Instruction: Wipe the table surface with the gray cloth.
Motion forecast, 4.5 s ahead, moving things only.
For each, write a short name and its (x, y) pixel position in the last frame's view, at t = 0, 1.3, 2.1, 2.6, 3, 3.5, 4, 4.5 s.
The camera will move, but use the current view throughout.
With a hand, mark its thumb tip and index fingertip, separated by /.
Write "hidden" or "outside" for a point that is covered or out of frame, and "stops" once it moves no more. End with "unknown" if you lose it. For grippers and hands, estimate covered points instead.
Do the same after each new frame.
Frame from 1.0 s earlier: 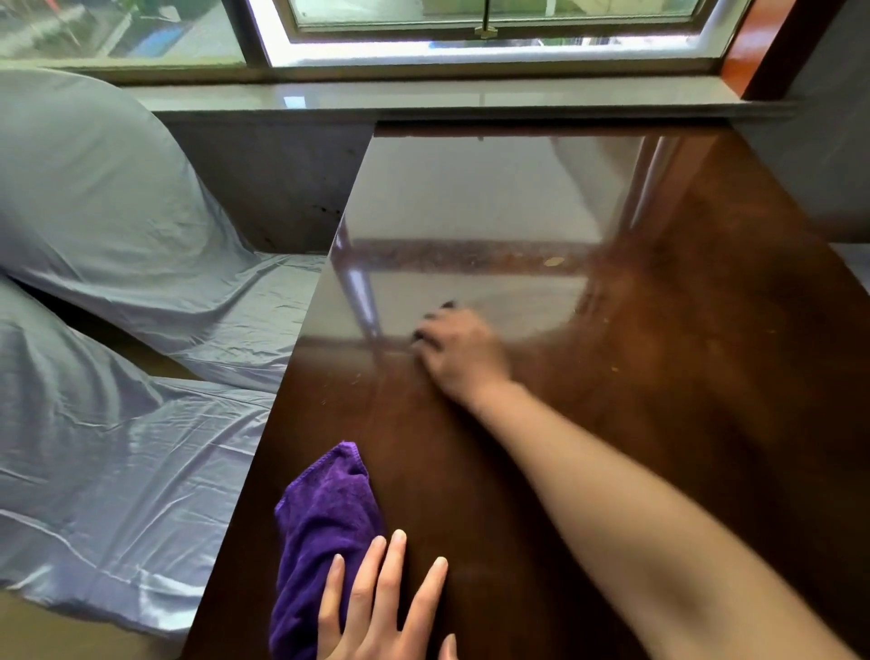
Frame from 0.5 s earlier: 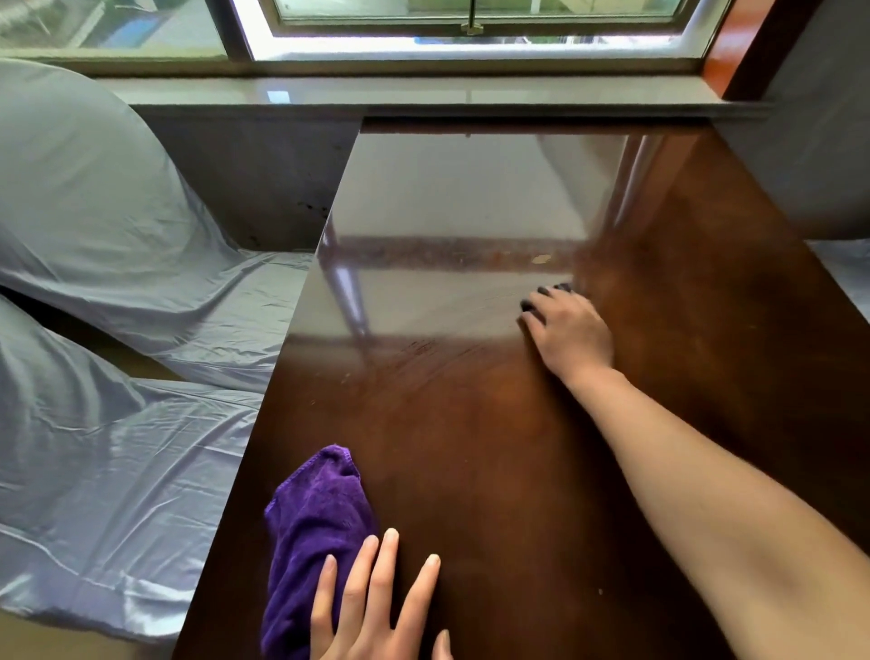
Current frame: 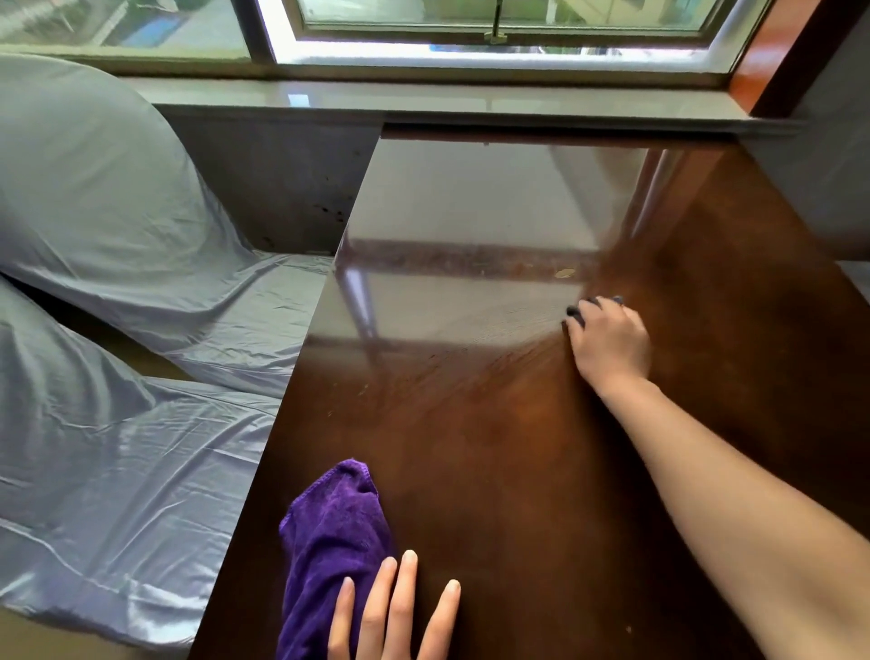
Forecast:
small dark gray cloth: (593, 312) (550, 334) (554, 610) outside (764, 549) outside outside outside
purple cloth: (334, 558) (334, 558) (334, 558) (334, 558) (334, 558) (334, 558) (344, 549) (407, 523)
left hand: (447, 649)/(437, 586) outside/(448, 589) outside/(440, 589) outside/(443, 588) outside outside outside/(305, 583) (380, 651)/(378, 557)
right hand: (571, 315)/(582, 313) (525, 341)/(530, 340) outside/(526, 632) outside (732, 556)/(741, 534) outside outside outside

